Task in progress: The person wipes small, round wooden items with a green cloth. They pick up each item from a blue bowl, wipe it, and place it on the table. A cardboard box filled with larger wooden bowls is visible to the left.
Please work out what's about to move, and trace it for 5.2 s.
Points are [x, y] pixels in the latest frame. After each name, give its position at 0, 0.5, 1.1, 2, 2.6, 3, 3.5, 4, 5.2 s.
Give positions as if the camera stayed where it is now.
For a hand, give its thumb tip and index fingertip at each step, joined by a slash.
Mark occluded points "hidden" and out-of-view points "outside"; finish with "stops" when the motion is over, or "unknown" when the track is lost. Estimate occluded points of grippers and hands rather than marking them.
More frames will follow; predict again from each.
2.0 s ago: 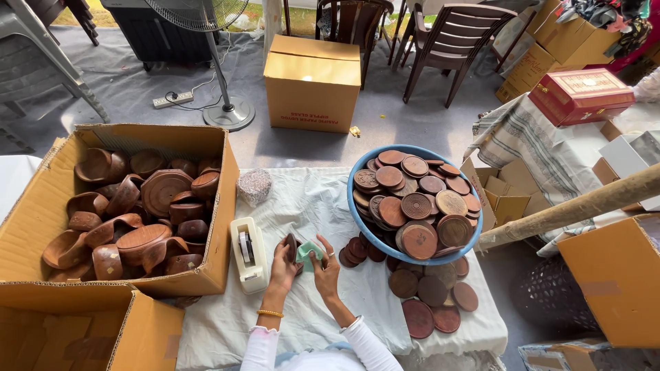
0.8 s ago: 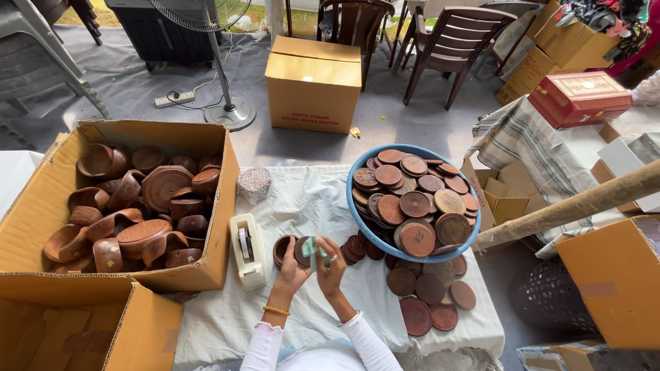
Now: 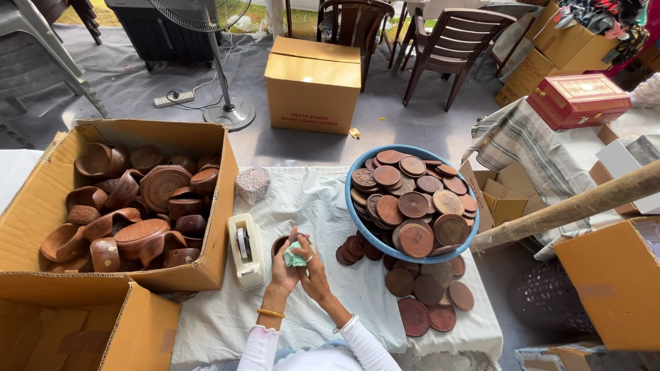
green cloth: [294, 256] [302, 252] [310, 240] [308, 244] [311, 256] [312, 255] [290, 264] [289, 249] [292, 245]
dark round wooden coaster: [296, 244] [297, 243] [299, 245] [301, 245] [302, 252] [301, 252] [291, 246] [290, 233] [292, 232]
left hand: [286, 240]/[297, 227] [272, 239]/[298, 225] [276, 236]/[304, 223] [282, 238]/[306, 229] [292, 245]/[300, 235] [280, 246]/[303, 236] [277, 242]/[291, 233] [282, 228]/[290, 220] [279, 226]/[293, 220]
right hand: [299, 267]/[294, 249] [301, 259]/[304, 244] [307, 244]/[307, 231] [311, 252]/[307, 236] [306, 256]/[311, 248] [312, 257]/[313, 248] [294, 266]/[294, 246] [290, 253]/[289, 232] [291, 249]/[292, 237]

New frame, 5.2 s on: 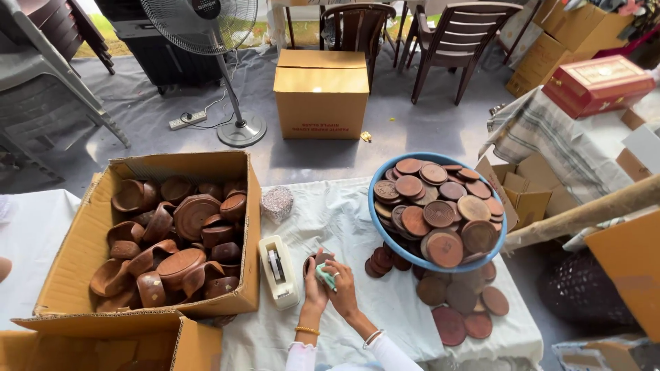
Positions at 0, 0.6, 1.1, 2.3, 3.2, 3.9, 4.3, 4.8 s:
green cloth: [326, 275] [331, 287] [348, 267] [343, 267] [331, 282] [335, 277] [340, 273] [346, 265]
dark round wooden coaster: [323, 261] [330, 271] [335, 267] [333, 276] [322, 274] [327, 274] [329, 278] [331, 272]
left hand: [310, 257]/[323, 248] [321, 264]/[334, 255] [342, 276]/[339, 262] [339, 277]/[335, 267] [332, 276]/[331, 269] [331, 276]/[330, 273] [336, 280]/[334, 271] [336, 271]/[335, 268]
right hand: [325, 279]/[325, 268] [332, 286]/[326, 273] [347, 266]/[348, 253] [337, 272]/[334, 255] [325, 286]/[323, 273] [328, 280]/[326, 267] [335, 274]/[336, 261] [339, 266]/[339, 256]

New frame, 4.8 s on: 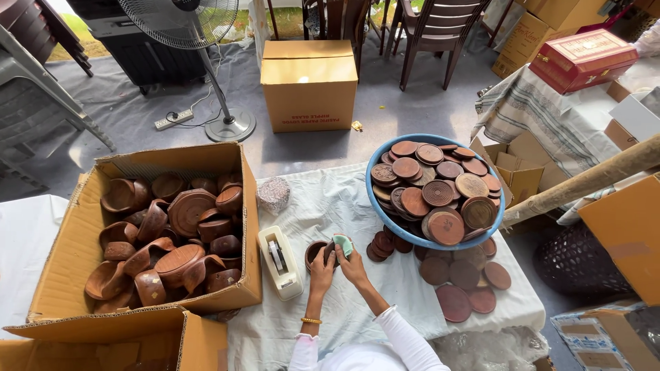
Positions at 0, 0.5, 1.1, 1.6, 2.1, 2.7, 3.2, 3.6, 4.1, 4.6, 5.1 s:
green cloth: [343, 244] [347, 242] [325, 247] [336, 249] [343, 243] [345, 239] [345, 243] [349, 245] [339, 249] stops
right hand: [337, 245]/[336, 236] [338, 243]/[334, 234] [324, 252]/[316, 238] [331, 248]/[332, 240] [338, 243]/[336, 235] [335, 243]/[336, 234] [337, 242]/[332, 234] [344, 239]/[335, 237] [335, 245]/[331, 236] [330, 254]/[328, 240] [333, 252]/[329, 244]

